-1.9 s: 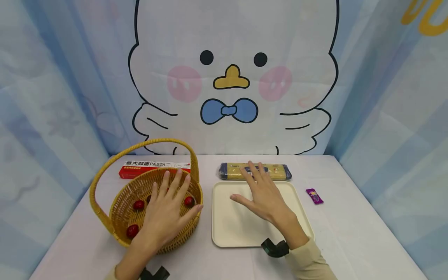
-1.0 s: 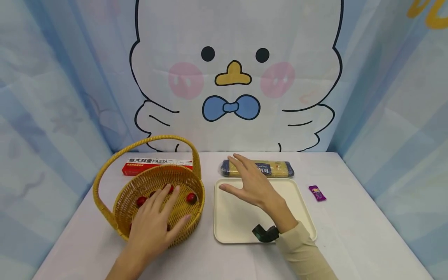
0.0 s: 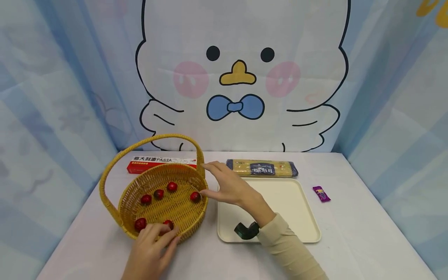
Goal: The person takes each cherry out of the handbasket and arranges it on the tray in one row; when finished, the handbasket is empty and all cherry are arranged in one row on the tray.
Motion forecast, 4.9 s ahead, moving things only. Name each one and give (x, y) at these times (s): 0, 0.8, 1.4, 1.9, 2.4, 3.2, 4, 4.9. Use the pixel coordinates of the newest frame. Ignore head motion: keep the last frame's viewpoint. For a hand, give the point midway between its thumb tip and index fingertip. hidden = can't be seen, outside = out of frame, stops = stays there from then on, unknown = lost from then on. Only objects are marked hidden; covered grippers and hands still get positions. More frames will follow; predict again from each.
red cherry: (195, 197) hidden hidden hidden (182, 200) (185, 195) (212, 184) (226, 182)
right hand: (203, 179) (186, 185) (186, 193) (187, 197) (185, 205) (184, 196) (211, 186) (225, 183)

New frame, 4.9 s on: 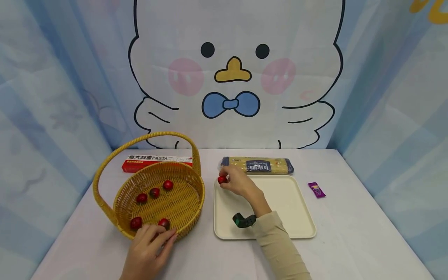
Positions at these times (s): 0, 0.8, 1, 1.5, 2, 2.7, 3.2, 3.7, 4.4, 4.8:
red cherry: (164, 224) (164, 224) (164, 224) (164, 224) (164, 224) (164, 224) (164, 224) (164, 224) (162, 224) (164, 215)
right hand: (221, 181) (221, 184) (221, 183) (221, 176) (212, 175) (183, 186) (169, 200) (162, 215) (164, 227) (166, 216)

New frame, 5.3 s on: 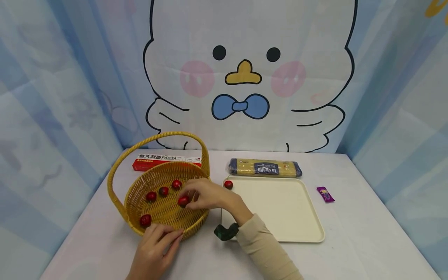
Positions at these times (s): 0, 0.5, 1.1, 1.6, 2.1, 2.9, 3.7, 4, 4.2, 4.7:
red cherry: (183, 201) (203, 191) (228, 181) (236, 182) (240, 185) stops
left hand: (185, 234) (185, 235) (186, 234) (185, 234) (185, 234) (185, 234) (183, 235) (178, 237) (175, 238) (166, 236)
right hand: (185, 202) (204, 193) (228, 182) (237, 183) (240, 186) (242, 184) (236, 175) (225, 172) (217, 172) (192, 184)

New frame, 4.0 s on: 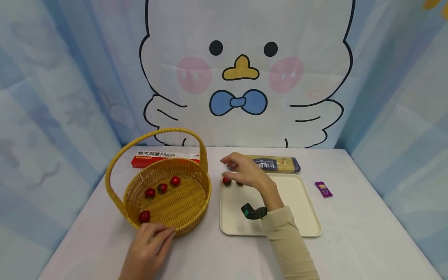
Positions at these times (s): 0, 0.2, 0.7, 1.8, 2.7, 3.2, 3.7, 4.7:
red cherry: (144, 216) (144, 216) (144, 216) (144, 216) (150, 218) (161, 206) (171, 199) (209, 184)
left hand: (176, 232) (173, 233) (165, 232) stops
right hand: (223, 168) (215, 168) (190, 181) (152, 210) (151, 222) (160, 208) (171, 200) (209, 185)

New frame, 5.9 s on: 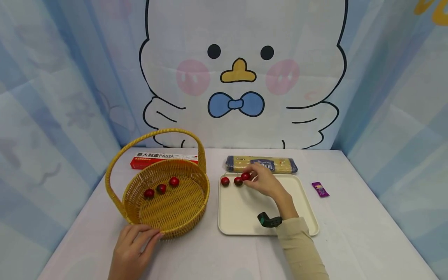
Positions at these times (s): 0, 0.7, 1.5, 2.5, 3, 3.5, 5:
right hand: (245, 177) (249, 181) (250, 180) (235, 169) (213, 170) (192, 175) (172, 185)

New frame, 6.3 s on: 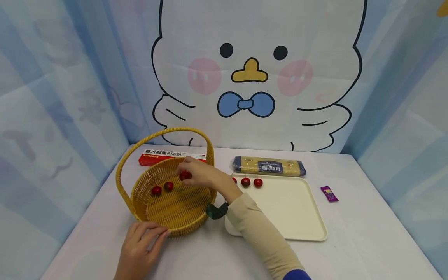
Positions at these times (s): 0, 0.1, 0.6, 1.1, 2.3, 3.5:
red cherry: (185, 176) (186, 176) (202, 178) (223, 181) (264, 178) (271, 182)
right hand: (182, 179) (184, 178) (202, 179) (223, 182) (264, 178) (270, 181)

